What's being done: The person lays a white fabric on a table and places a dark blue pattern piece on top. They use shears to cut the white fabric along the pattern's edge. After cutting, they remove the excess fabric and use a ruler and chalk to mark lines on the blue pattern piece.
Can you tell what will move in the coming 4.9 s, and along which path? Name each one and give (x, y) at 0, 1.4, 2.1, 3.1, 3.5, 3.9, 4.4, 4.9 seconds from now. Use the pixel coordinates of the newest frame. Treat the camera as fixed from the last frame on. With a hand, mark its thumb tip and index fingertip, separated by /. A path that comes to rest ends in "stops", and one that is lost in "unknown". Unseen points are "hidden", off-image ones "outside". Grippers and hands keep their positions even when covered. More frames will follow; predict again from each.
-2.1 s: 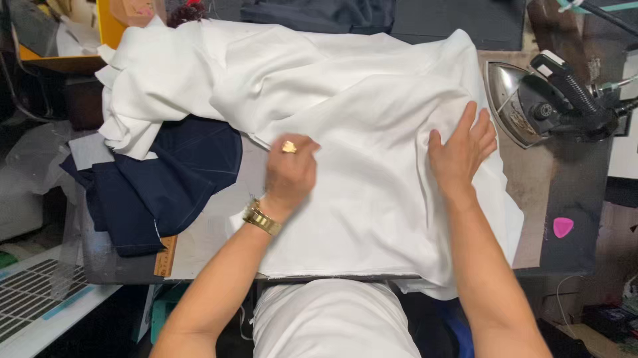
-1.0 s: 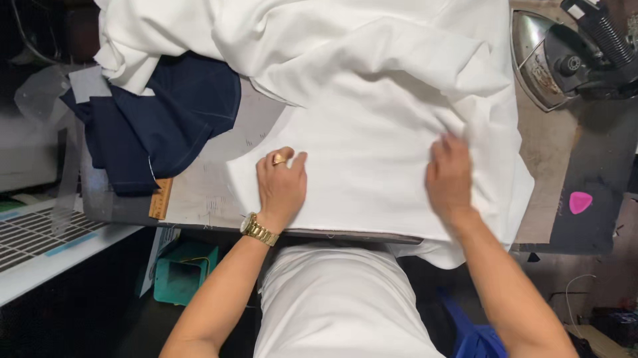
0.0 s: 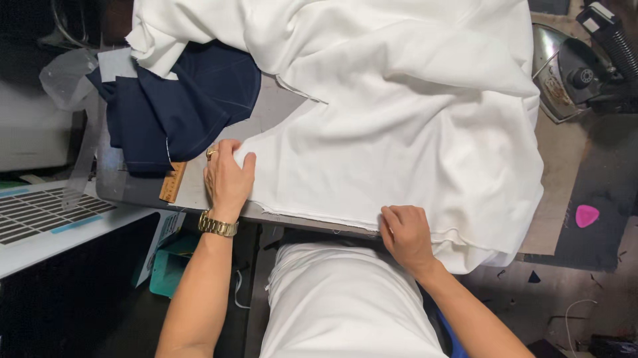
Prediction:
large white fabric: (384, 99) (379, 95) (382, 98) (377, 97) (373, 87) (367, 85) (368, 62) (368, 62)
dark blue sleeve pattern piece: (211, 94) (211, 94) (211, 94) (211, 94) (211, 94) (208, 88) (44, 81) (4, 21)
left hand: (253, 160)/(242, 155) (262, 174)/(267, 156) (306, 103)/(310, 86) (321, 166)/(328, 151) (264, 168)/(258, 149) (238, 121)/(232, 110) outside unknown
right hand: (383, 223)/(383, 215) (371, 165)/(378, 155) (406, 132)/(413, 125) (374, 187)/(377, 179) (365, 170)/(376, 153) (365, 172)/(377, 156) (226, 169)/(231, 150) (220, 167)/(191, 156)

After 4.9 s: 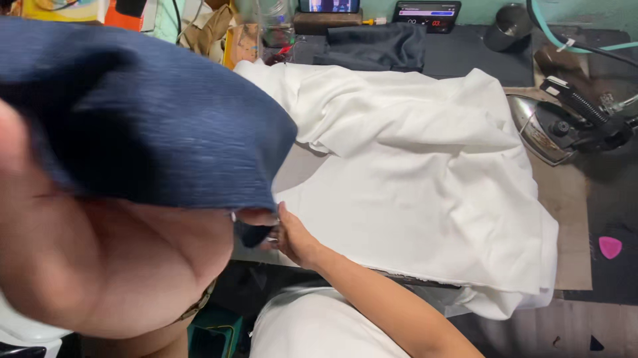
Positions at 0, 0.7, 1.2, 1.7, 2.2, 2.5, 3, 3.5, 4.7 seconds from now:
dark blue sleeve pattern piece: (169, 124) (421, 179) (423, 220) (408, 221) (411, 221) (406, 219) (404, 219) stops
left hand: (59, 144)/(36, 135) (261, 137)/(263, 154) (315, 224)/(311, 222) (307, 223)/(295, 232) (306, 217)/(295, 227) (300, 218)/(293, 228) (299, 221)/(288, 231) (294, 221)/(286, 231) (293, 220)/(284, 231)
right hand: (284, 215)/(256, 211) (547, 183)/(544, 177) (511, 245)/(520, 238) (503, 244)/(516, 250) (501, 231)/(512, 226) (503, 229)/(513, 230) (502, 226)/(511, 229) (501, 226)/(510, 237) (502, 225)/(514, 242)

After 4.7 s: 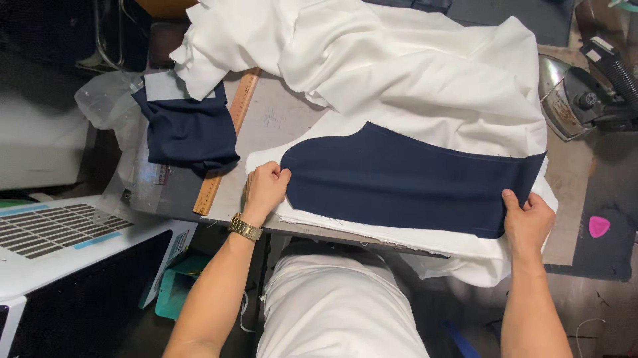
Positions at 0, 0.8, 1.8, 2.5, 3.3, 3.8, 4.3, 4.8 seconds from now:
steam iron: (583, 96) (583, 96) (583, 96) (583, 96) (583, 96) (583, 96) (583, 96) (612, 79)
left hand: (287, 177)/(276, 189) (365, 151)/(366, 136) (279, 173)/(284, 165) (347, 177)/(344, 157) (280, 160)/(283, 152) (329, 188)/(331, 165) (318, 183)/(314, 160) (320, 204)/(311, 189)
right hand: (507, 197)/(516, 215) (414, 198)/(423, 194) (456, 198)/(458, 193) (388, 159)/(393, 145) (412, 183)/(417, 173) (363, 186)/(373, 172) (539, 116)/(555, 103) (628, 80)/outside

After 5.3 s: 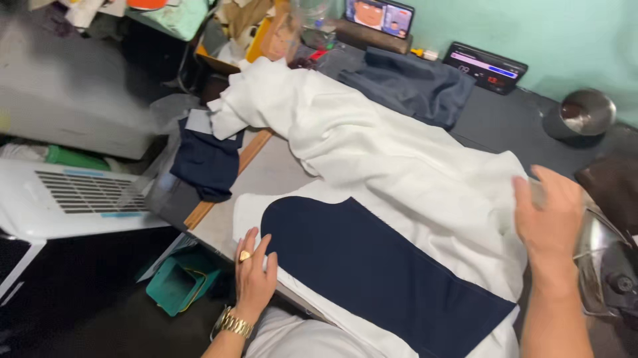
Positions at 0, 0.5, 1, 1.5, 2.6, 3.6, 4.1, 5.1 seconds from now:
large white fabric: (374, 164) (366, 158) (369, 156) (379, 163) (379, 163) (379, 163) (379, 163) (395, 200)
tailor's shears: hidden hidden hidden hidden (437, 111) (263, 342) outside (341, 337)
left hand: (272, 258)/(269, 240) (274, 222)/(275, 206) (354, 128)/(363, 119) (404, 88)/(402, 86) (238, 210)/(245, 206) (248, 308)/(258, 321) (277, 310)/(286, 303) (295, 292)/(296, 305)
right hand: (528, 182)/(541, 173) (377, 165)/(391, 149) (422, 134)/(435, 123) (440, 131)/(450, 126) (443, 126)/(450, 114) outside outside outside

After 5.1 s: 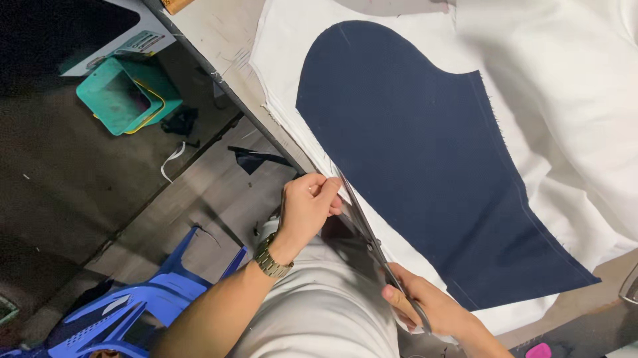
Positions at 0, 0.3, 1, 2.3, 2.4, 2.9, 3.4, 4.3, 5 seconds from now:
large white fabric: (543, 109) (541, 106) (533, 110) (529, 74) (534, 58) (532, 70) (523, 64) outside outside
tailor's shears: (379, 254) (383, 243) (377, 223) (347, 207) (335, 209) (276, 184) (269, 152) (226, 74) (247, 16)
white fabric offcut strip: hidden hidden hidden (262, 129) (235, 81) (260, 31) (278, 15) outside outside
left hand: (338, 184)/(335, 202) (337, 183)/(336, 201) (339, 183)/(338, 199) (263, 145)/(267, 161) (218, 104)/(222, 120) (261, 66)/(263, 57) (262, 66)/(265, 56) outside outside
right hand: (386, 294)/(381, 295) (394, 288)/(380, 278) (389, 262)/(377, 259) (360, 255)/(350, 253) (343, 258)/(329, 257) (250, 226)/(251, 226) (235, 190)/(237, 186) (169, 74)/(168, 79) outside

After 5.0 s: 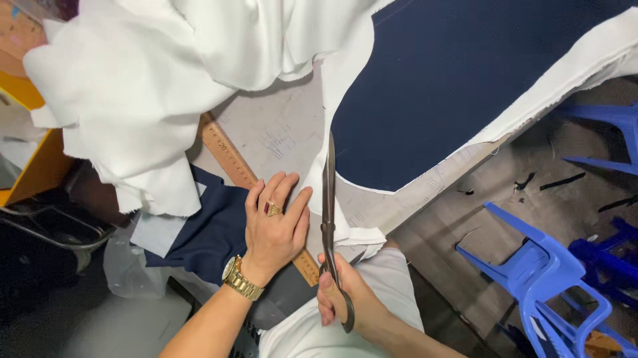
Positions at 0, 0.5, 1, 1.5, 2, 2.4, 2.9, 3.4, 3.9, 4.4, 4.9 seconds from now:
large white fabric: (189, 60) (222, 39) (222, 39) outside outside outside outside outside outside stops
tailor's shears: (328, 229) (320, 202) (301, 185) (300, 164) (313, 147) (336, 140) (371, 127) (378, 148) (431, 175) (453, 159) (398, 164)
white fabric offcut strip: (349, 231) (349, 231) (349, 231) (349, 231) (349, 231) (349, 231) (349, 231) (349, 231) (343, 207) hidden hidden
left hand: (305, 210)/(310, 194) (290, 216)/(300, 202) (285, 98)/(304, 89) (307, 87)/(334, 75) (309, 84)/(333, 73) (309, 83)/(333, 71) (319, 77)/(337, 68) (322, 84)/(333, 78) (318, 183)/(313, 192) (406, 302)/(403, 302) (441, 224)/(440, 219)
right hand: (319, 272)/(316, 270) (311, 248)/(300, 247) (284, 224)/(272, 221) (276, 199)/(262, 197) (287, 179)/(275, 182) (318, 179)/(304, 183) (369, 167)/(353, 179) (383, 198)/(366, 207) (485, 220)/(448, 226) (520, 201)/(477, 187) (396, 221)/(382, 184)

